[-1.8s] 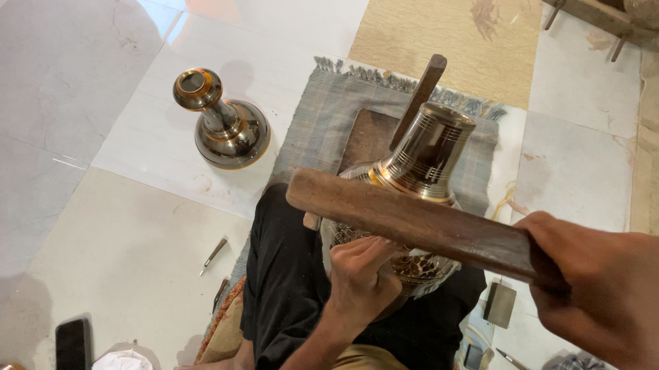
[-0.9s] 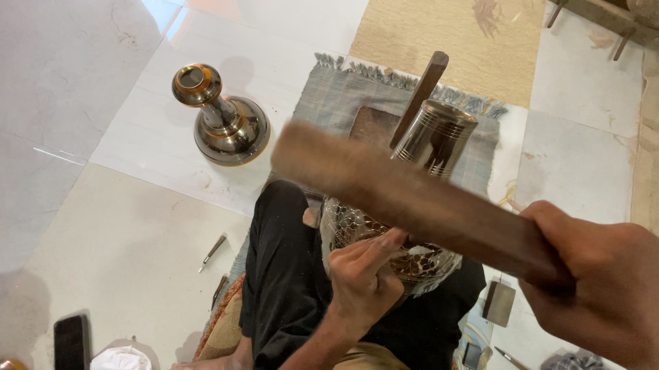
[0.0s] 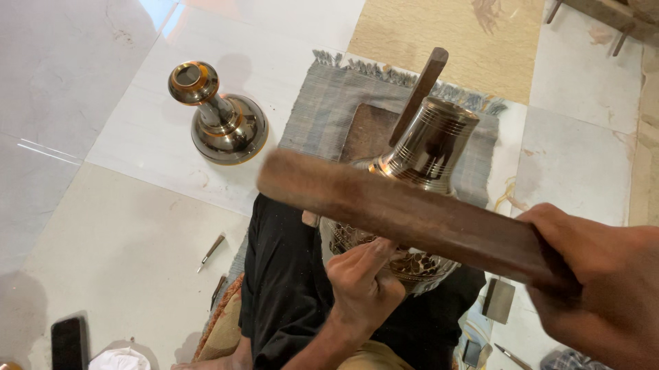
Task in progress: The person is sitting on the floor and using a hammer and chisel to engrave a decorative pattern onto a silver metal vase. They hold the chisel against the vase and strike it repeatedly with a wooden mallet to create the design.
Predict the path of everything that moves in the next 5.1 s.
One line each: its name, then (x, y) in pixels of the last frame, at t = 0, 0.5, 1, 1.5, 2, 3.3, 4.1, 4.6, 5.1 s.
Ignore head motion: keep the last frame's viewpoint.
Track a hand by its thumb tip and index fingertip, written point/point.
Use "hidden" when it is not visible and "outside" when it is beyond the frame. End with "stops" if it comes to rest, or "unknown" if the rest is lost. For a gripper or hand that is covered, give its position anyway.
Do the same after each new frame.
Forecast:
wooden mallet stick: (416, 218) (410, 206) (404, 242) (381, 231) (379, 234) (349, 258) (373, 253) (378, 259) (377, 246)
large engraved silver vase: (402, 201) (402, 206) (407, 199) (419, 201) (416, 202) (414, 204) (413, 205) (404, 205) (416, 208)
left hand: (375, 262)/(393, 229) (376, 260)/(395, 231) (374, 265)/(401, 241) (372, 259)/(397, 240) (370, 257)/(392, 247) (372, 269)/(363, 245) (370, 271)/(363, 247) (369, 275)/(365, 251) (366, 258)/(370, 249)
right hand: (533, 282)/(523, 237) (525, 275)/(521, 229) (527, 301)/(510, 257) (518, 303)/(501, 260) (514, 306)/(499, 262) (502, 319)/(492, 272) (501, 310)/(491, 273) (503, 320)/(494, 279) (500, 314)/(479, 259)

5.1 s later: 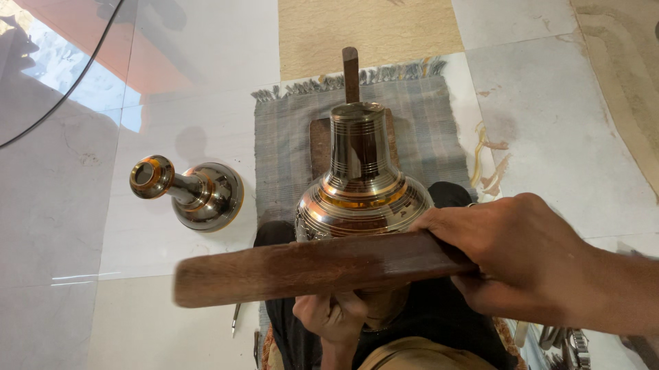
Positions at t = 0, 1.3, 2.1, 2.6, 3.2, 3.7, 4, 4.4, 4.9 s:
wooden mallet stick: (325, 267) (297, 295) (293, 304) (442, 192) (452, 228) (445, 96) (399, 119) (428, 83) (406, 137)
dark metal chisel: hidden hidden hidden (318, 249) (392, 204) (391, 195) stops
large engraved silver vase: (364, 206) (364, 202) (365, 203) (369, 205) (383, 201) (393, 202) stops
left hand: (338, 273)/(339, 262) (352, 282)/(345, 263) (356, 286)/(339, 268) (344, 255)/(325, 234) (363, 220)/(383, 186) (374, 209)/(388, 181) (371, 209)/(386, 179) (373, 208)/(389, 181) (368, 218)/(386, 183)
right hand: (461, 281)/(421, 237) (467, 279)/(444, 249) (465, 292)/(437, 255) (442, 268)/(453, 254) (449, 269)/(464, 254) (463, 189)/(469, 179) (464, 187)/(464, 167) (472, 182)/(473, 169) (474, 201)/(473, 180)

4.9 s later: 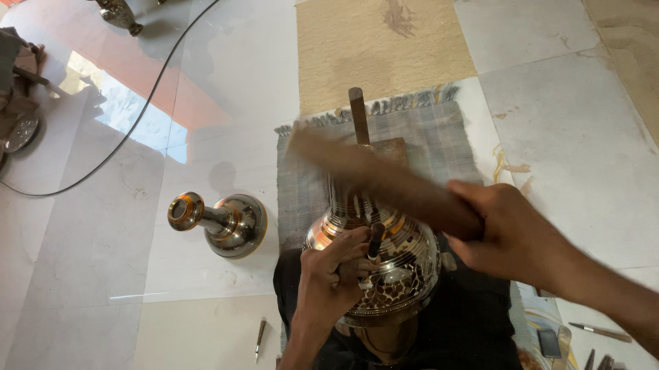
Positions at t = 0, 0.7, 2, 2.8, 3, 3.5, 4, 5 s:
wooden mallet stick: (387, 183) (406, 201) (415, 226) (387, 146) (365, 149) (377, 195) (393, 193) (380, 183)
dark metal chisel: (375, 242) (380, 247) (382, 256) (356, 236) (358, 236) (359, 240) (351, 243) (348, 241)
large engraved silver vase: (373, 249) (372, 251) (366, 258) (356, 249) (357, 249) (357, 253) (350, 256) (341, 265)
left hand: (352, 263)/(366, 230) (348, 263)/(371, 235) (343, 266)/(373, 241) (335, 261)/(345, 224) (339, 266)/(348, 224) (333, 263)/(350, 227) (327, 260)/(342, 229) (329, 264)/(339, 229)
right hand: (456, 248)/(454, 226) (467, 258)/(461, 242) (474, 273)/(480, 247) (438, 229)/(435, 209) (431, 231)/(424, 212) (438, 232)/(438, 212) (435, 245)/(441, 222) (419, 238)/(422, 214)

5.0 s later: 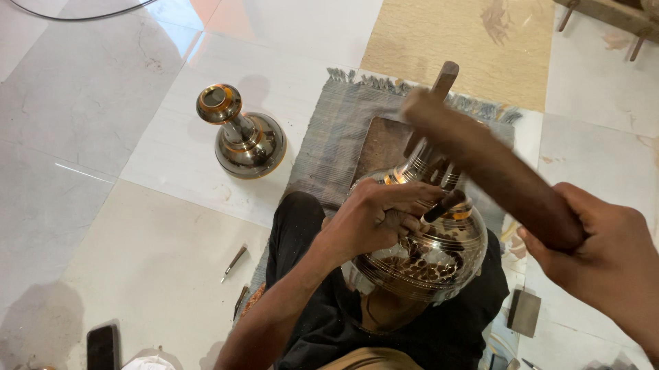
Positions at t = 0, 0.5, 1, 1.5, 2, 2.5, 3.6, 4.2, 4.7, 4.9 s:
wooden mallet stick: (492, 170) (599, 193) (622, 284) (382, 223) (407, 247) (414, 240) (435, 242) (406, 180) (386, 207) (389, 216)
dark metal chisel: (442, 208) (403, 181) (374, 241) hidden hidden hidden hidden (385, 230) hidden hidden
large engraved silver vase: (422, 226) (426, 221) (428, 221) (437, 218) (428, 221) (433, 218) (438, 224) (428, 223) (430, 220) (430, 218)
left hand: (402, 221)/(445, 192) (401, 200)/(410, 168) (381, 237)/(385, 223) (366, 244)/(378, 246) (373, 241)/(384, 244) (372, 244)/(382, 248) (388, 242)/(395, 239) (369, 230)/(387, 220) (370, 228)/(387, 231) (371, 227)/(387, 232)
right hand: (509, 234)/(520, 215) (528, 252)/(542, 242) (531, 335)/(553, 314) (494, 307)/(488, 254) (526, 317)/(521, 271) (522, 312)/(515, 260) (538, 298)/(532, 260) (475, 280)/(476, 228) (506, 285)/(501, 231) (520, 291)/(501, 221)

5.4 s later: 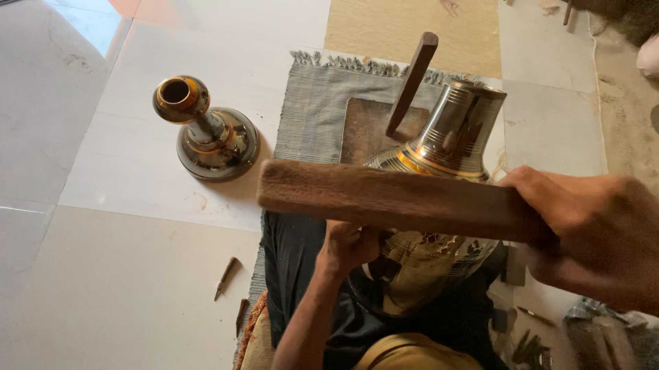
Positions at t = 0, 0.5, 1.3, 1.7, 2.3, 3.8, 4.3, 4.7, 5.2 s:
wooden mallet stick: (407, 202) (428, 205) (397, 192) (439, 181) (403, 166) (388, 186) (364, 165) (369, 183) (406, 204)
dark metal chisel: hidden hidden hidden (407, 208) (398, 217) (405, 227) (404, 222) (406, 234) hidden
left hand: (380, 215)/(389, 221) (375, 215)/(386, 219) (364, 210)/(372, 202) (411, 222)/(408, 193) (387, 236)/(399, 202) (387, 231)/(398, 203) (388, 229)/(403, 212) (391, 229)/(407, 213) (385, 231)/(400, 222)
right hand: (522, 243)/(507, 192) (540, 254)/(519, 205) (529, 219)/(506, 185) (484, 248)/(485, 206) (547, 219)/(505, 176) (529, 222)/(498, 167) (526, 221)/(502, 184) (527, 234)/(502, 184) (531, 242)/(500, 181)

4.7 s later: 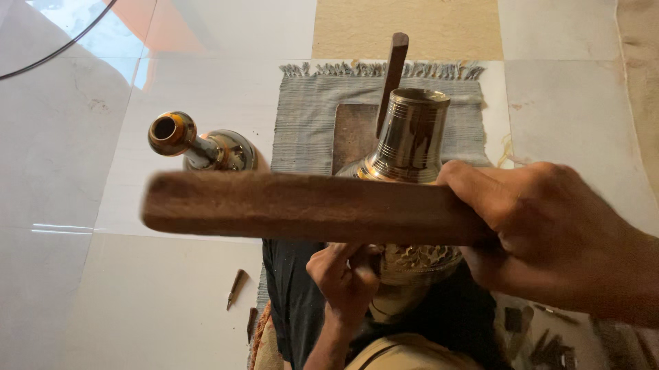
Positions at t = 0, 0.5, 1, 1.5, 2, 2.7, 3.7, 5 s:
wooden mallet stick: (319, 209) (356, 226) (376, 225) (384, 225) (375, 225) (383, 216) (418, 223) (436, 232)
left hand: (359, 245)/(368, 230) (356, 247)/(367, 237) (359, 237)/(374, 231) (365, 234)/(379, 234) (364, 234)/(377, 232) (366, 240)/(378, 238) stops
right hand: (480, 247)/(453, 195) (484, 255)/(453, 192) (508, 252)/(492, 210) (504, 253)/(479, 198) (495, 261)/(479, 207) (504, 267)/(489, 210) (512, 268)/(507, 230) (527, 259)/(521, 229)

